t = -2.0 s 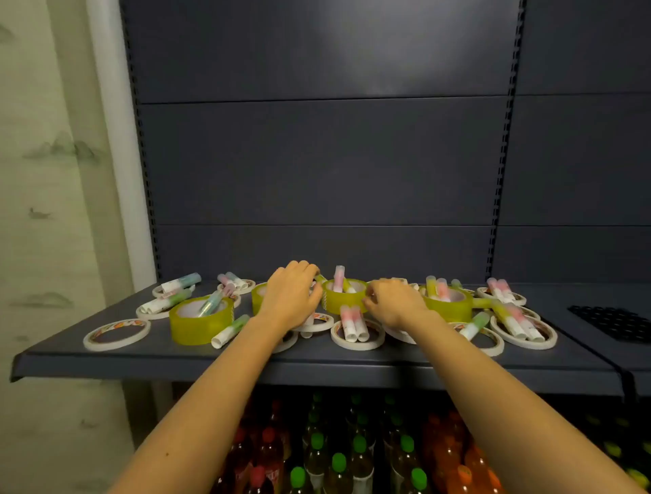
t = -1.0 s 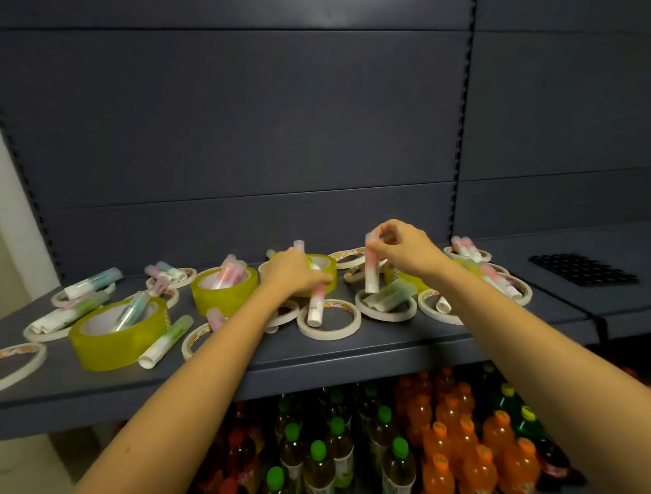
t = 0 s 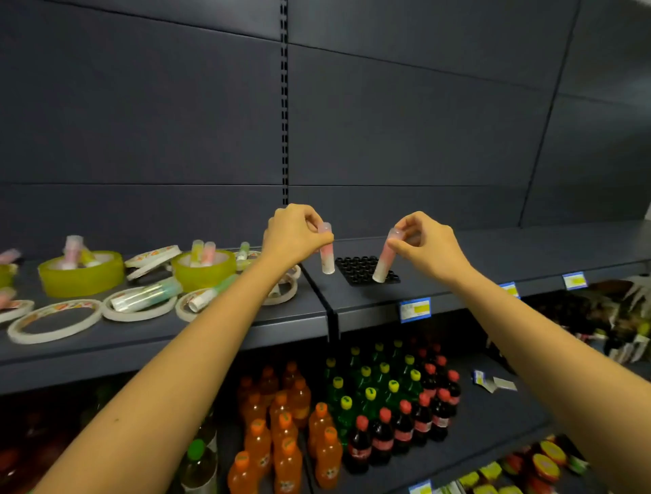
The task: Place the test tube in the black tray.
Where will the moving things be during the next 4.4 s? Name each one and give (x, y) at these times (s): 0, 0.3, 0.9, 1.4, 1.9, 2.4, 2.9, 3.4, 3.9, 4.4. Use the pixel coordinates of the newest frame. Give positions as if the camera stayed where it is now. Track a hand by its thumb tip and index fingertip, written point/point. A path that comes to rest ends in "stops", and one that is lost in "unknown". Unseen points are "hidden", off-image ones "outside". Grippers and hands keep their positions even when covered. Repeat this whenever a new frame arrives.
pink and white tube: (327, 249) (344, 242) stops
pink and white tube: (387, 256) (388, 250) (365, 238) (354, 238) stops
yellow and white tube: (258, 279) (258, 279) (258, 279) (258, 279) (258, 279) (258, 279) (258, 279) (259, 282) (323, 230) (362, 237)
pink and white tube: (273, 277) (273, 277) (273, 277) (273, 277) (273, 277) (273, 277) (271, 280) (295, 242) (367, 224) (395, 233)
left hand: (329, 231)/(324, 232) (346, 229)/(342, 225) (345, 230)/(340, 226) (348, 228)/(341, 224) (338, 221)/(335, 216) (264, 222)/(263, 225) (240, 246)/(233, 258) (270, 263)/(251, 263) (330, 216)/(322, 216) (369, 226)/(361, 220)
right hand: (390, 236)/(395, 229) (389, 232)/(393, 225) (366, 225)/(367, 219) (354, 223)/(354, 216) (350, 220)/(350, 222) (330, 222)/(326, 222) (254, 263)/(281, 266) (293, 220)/(297, 221) (368, 204)/(370, 206) (396, 216)/(397, 216)

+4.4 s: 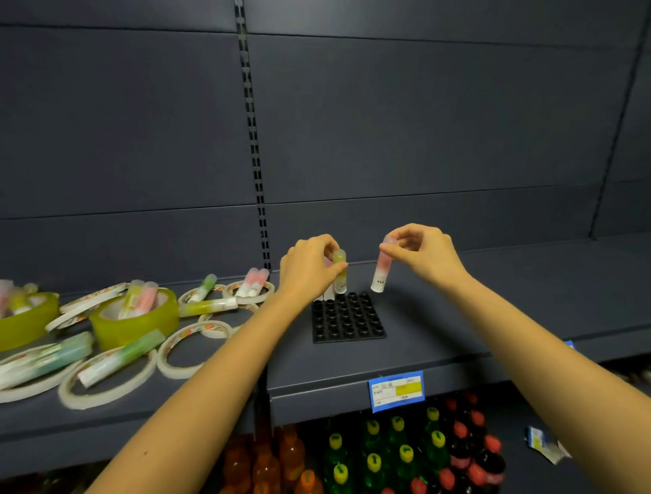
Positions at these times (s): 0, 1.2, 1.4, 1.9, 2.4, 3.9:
pink and white tube: (384, 266) (353, 272) stops
yellow and white tube: (209, 307) (209, 307) (209, 307) (209, 307) (217, 295) (312, 271)
pink and white tube: (258, 282) (258, 282) (258, 282) (258, 282) (258, 284) (372, 260)
left hand: (345, 257)/(336, 248) (324, 242)/(326, 232) (273, 240)/(279, 240) (201, 286)/(207, 281) (201, 295)/(202, 287) (318, 258)/(311, 246)
right hand: (381, 244)/(385, 242) (346, 236)/(351, 248) (335, 229)/(332, 226) (258, 253)/(254, 256) (258, 265)/(272, 269) (368, 251)/(378, 240)

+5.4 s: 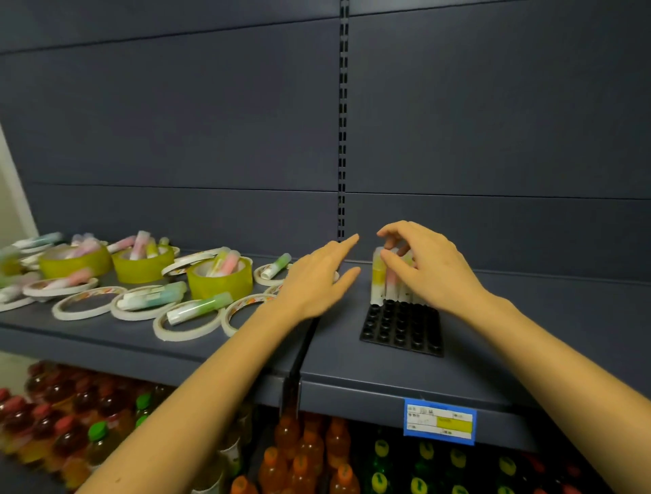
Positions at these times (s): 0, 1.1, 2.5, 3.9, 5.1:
yellow and white tube: (217, 262) (217, 262) (348, 262) (389, 279) (377, 279)
pink and white tube: (229, 264) (229, 263) (395, 261) (405, 283) (413, 281)
left hand: (358, 265)/(358, 232) (189, 242)/(192, 245) (364, 253)/(356, 245) (383, 248)/(396, 243) (134, 262)/(137, 273)
right hand: (382, 247)/(375, 231) (215, 259)/(233, 253) (387, 244)/(400, 232) (396, 251)/(406, 252) (206, 310)/(214, 295)

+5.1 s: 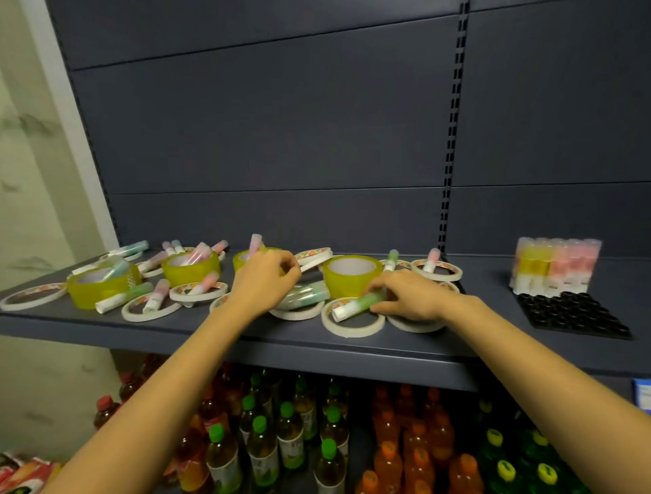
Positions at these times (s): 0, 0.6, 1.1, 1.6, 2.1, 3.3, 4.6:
teal and white tube: (303, 297) (311, 293) (332, 266) (468, 257) (574, 266) stops
green and white tube: (359, 305) (361, 279) (403, 275) (550, 258) (631, 269) (593, 272) (593, 272)
left hand: (296, 263)/(298, 273) (318, 293)/(311, 281) (339, 260)/(331, 255) (476, 244)/(467, 242) (589, 257)/(581, 246) (565, 231)/(561, 222) (229, 252)/(236, 255)
right hand: (368, 307)/(363, 292) (362, 272)/(368, 260) (408, 262)/(410, 254) (554, 242)/(561, 231) (638, 256)/(643, 245) (605, 236)/(596, 244) (305, 294)/(304, 280)

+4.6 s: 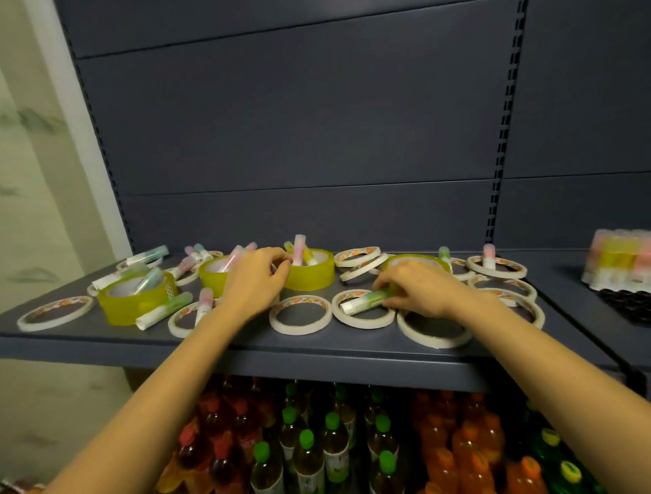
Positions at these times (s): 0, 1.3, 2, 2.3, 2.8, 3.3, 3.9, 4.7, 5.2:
pink and white tube: (298, 250) (358, 227) (599, 254) (619, 265) (611, 264) stops
green and white tube: (366, 300) (442, 253) outside outside (644, 267) (630, 265) stops
pink and white tube: (251, 294) (251, 294) (251, 294) (251, 294) (251, 294) (251, 294) (251, 294) (251, 294) (263, 305)
left hand: (287, 256)/(291, 259) (361, 213)/(354, 204) (615, 239)/(597, 230) (634, 251)/(623, 240) (642, 251)/(614, 242) (598, 228)/(590, 221) (408, 248)/(399, 251) (207, 259)/(210, 266) (185, 275)/(187, 283)
right hand: (375, 299)/(368, 283) (444, 239)/(445, 223) outside outside outside outside/(634, 230) (490, 254)/(472, 251) (269, 280)/(271, 284) (244, 282)/(264, 261)

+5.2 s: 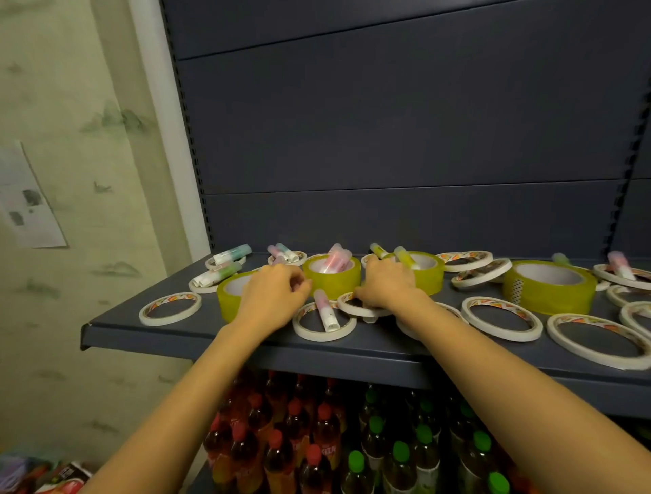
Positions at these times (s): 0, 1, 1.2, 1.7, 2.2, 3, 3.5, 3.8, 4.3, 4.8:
pink and white tube: (325, 311) (400, 256) (495, 256) outside outside outside outside outside outside hidden
pink and white tube: (370, 310) (494, 259) (582, 261) outside outside outside outside outside outside hidden
left hand: (309, 276)/(307, 283) (413, 231)/(400, 223) (508, 234)/(491, 223) outside outside outside outside outside (551, 264)/(543, 262) (383, 249)/(381, 254)
right hand: (356, 285)/(370, 263) (490, 238)/(499, 225) (579, 240)/(590, 223) outside outside outside outside outside outside/(649, 248) (463, 240)/(454, 243)

